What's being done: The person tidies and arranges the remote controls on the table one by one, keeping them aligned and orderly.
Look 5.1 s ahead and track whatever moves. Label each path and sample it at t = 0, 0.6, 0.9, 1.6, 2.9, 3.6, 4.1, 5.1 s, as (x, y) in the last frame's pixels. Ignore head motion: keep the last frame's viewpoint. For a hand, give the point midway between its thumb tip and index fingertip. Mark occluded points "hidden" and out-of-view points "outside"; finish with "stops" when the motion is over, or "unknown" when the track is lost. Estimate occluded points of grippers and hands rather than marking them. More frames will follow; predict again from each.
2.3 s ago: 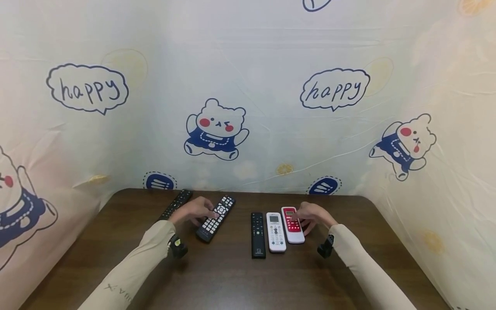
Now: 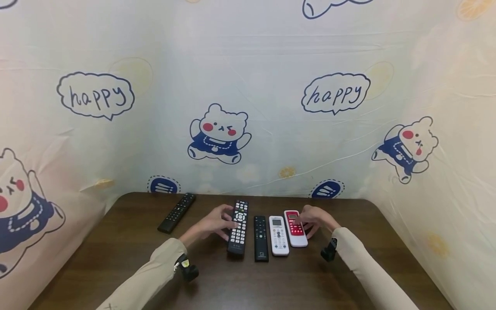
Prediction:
left hand: (228, 218) (226, 222) (226, 224) (227, 226) (226, 224) (219, 219) (213, 213) (196, 201)

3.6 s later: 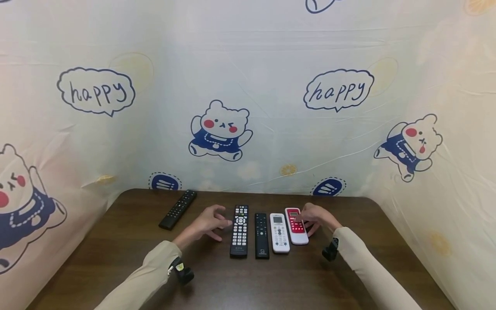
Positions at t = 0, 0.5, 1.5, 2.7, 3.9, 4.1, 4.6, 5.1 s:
left hand: (220, 217) (214, 211) (197, 198) (175, 206) stops

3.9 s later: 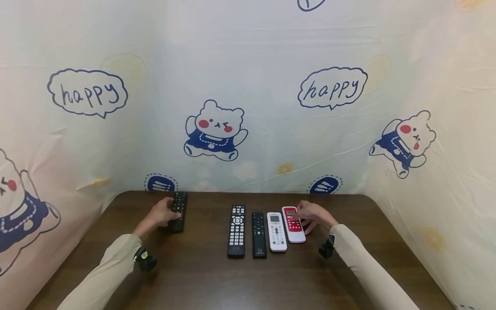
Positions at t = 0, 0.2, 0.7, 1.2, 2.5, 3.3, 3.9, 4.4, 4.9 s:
long black remote with dark buttons: (178, 212) (178, 212) (181, 214) (182, 214) (198, 212) (213, 220) (215, 228) stops
left hand: (167, 208) (165, 209) (168, 213) (169, 211) (187, 207) (201, 212) (206, 221) stops

